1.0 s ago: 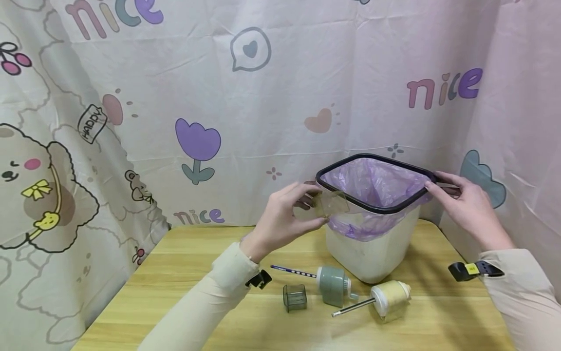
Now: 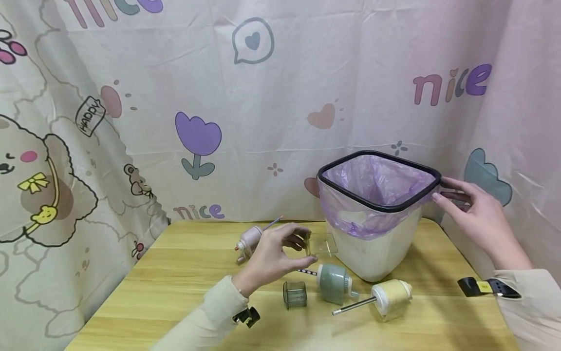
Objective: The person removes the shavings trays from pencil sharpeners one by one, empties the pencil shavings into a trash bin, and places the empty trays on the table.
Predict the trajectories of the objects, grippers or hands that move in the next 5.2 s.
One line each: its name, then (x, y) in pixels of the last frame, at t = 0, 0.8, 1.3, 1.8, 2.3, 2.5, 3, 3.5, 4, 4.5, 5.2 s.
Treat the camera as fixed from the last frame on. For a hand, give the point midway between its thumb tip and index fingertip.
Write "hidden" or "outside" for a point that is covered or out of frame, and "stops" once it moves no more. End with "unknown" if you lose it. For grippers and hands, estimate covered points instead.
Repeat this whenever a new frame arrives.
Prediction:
yellowish transparent shavings tray: (321, 245) (323, 273) (323, 282) (325, 288) (326, 293) (327, 296) (329, 302) (333, 308) (336, 313) (338, 315) (339, 317)
left hand: (308, 249) (311, 277) (309, 287) (310, 295) (312, 302) (312, 306) (317, 309) (321, 315) (324, 320) (324, 321) (328, 324)
right hand: (437, 188) (428, 211) (417, 225) (409, 233) (401, 240) (399, 244) (394, 248) (390, 253) (384, 256) (379, 258) (375, 261)

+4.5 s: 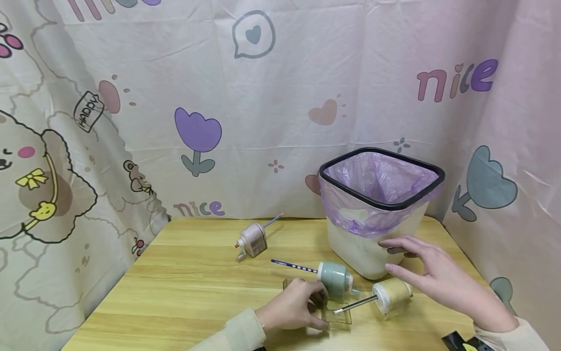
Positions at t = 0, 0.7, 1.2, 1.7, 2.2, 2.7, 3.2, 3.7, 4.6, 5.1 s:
left hand: (325, 319) (328, 322) (324, 320) (298, 289) (265, 253) (246, 233) (243, 230) (241, 231) (241, 230) (244, 234)
right hand: (380, 257) (377, 260) (371, 259) (362, 261) (342, 262) (325, 263) (313, 272) (310, 279) (307, 281) (306, 281)

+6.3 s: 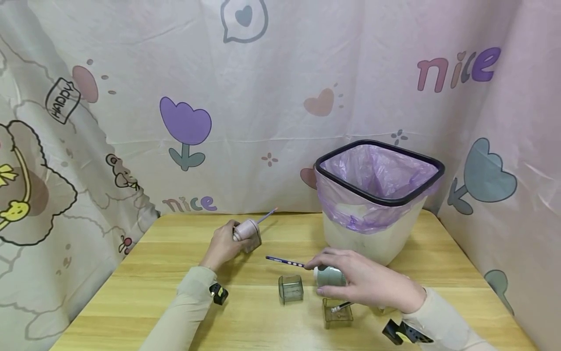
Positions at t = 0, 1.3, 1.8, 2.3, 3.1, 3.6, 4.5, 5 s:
pink pencil sharpener with purple pencil: (247, 233) (254, 231) (265, 236) (277, 250) (290, 268) (295, 272) (291, 276) (282, 272)
pinkish-gray transparent shavings tray: (252, 243) (263, 242) (277, 249) (291, 263) (304, 286) (308, 290) (307, 293) (314, 279)
left hand: (239, 236) (247, 233) (258, 238) (272, 251) (289, 273) (293, 278) (288, 283) (279, 276)
right hand: (304, 283) (304, 275) (309, 270) (312, 267) (308, 282) (302, 281) (301, 284) (311, 279)

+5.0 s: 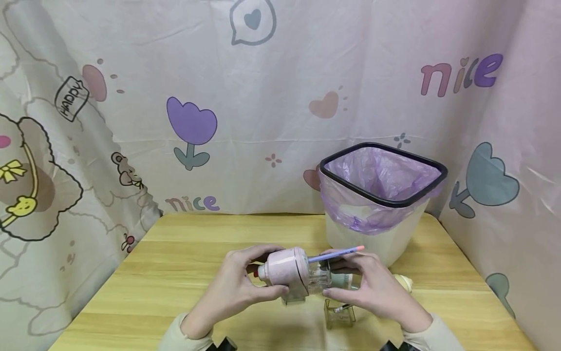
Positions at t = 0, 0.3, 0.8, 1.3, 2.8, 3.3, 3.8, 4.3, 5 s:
pink pencil sharpener with purple pencil: (287, 270) (288, 271) (282, 267) (274, 259) (245, 244) (242, 248) (241, 251) (240, 252) (239, 256)
pinkish-gray transparent shavings tray: (317, 278) (319, 279) (319, 274) (318, 270) (322, 268) (322, 267) (323, 267) (327, 265) (358, 253)
left hand: (284, 275) (284, 275) (279, 271) (270, 262) (236, 249) (233, 254) (232, 257) (231, 258) (237, 231)
right hand: (315, 278) (316, 276) (321, 276) (321, 272) (325, 269) (326, 268) (326, 269) (331, 267) (364, 256)

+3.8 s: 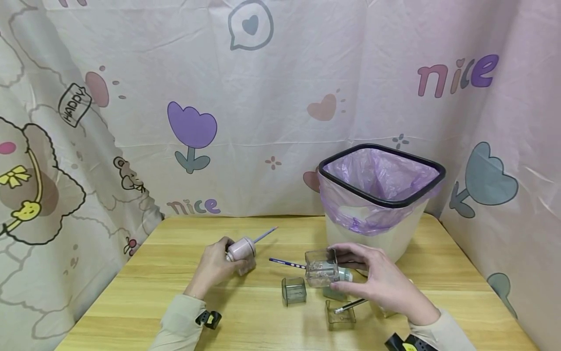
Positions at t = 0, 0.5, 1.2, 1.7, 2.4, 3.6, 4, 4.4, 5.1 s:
pinkish-gray transparent shavings tray: (322, 268) (326, 266) (356, 254) (394, 226) (419, 191) (410, 170) (407, 168) (404, 169) (400, 171)
left hand: (232, 259) (232, 260) (237, 233) (284, 206) (319, 199) (326, 182) (327, 184) (328, 183) (332, 182)
right hand: (325, 270) (330, 268) (362, 256) (403, 229) (432, 194) (418, 167) (413, 165) (409, 167) (403, 170)

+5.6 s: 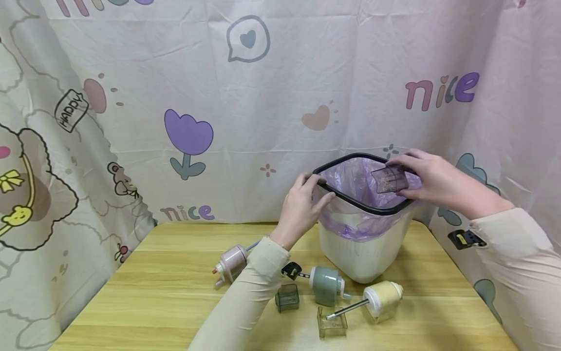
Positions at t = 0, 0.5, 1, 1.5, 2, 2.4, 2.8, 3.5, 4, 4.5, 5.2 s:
left hand: (325, 188) (326, 188) (326, 187) (326, 188) (325, 188) (325, 188) (324, 189) (313, 197) (299, 202) (284, 206) (268, 211)

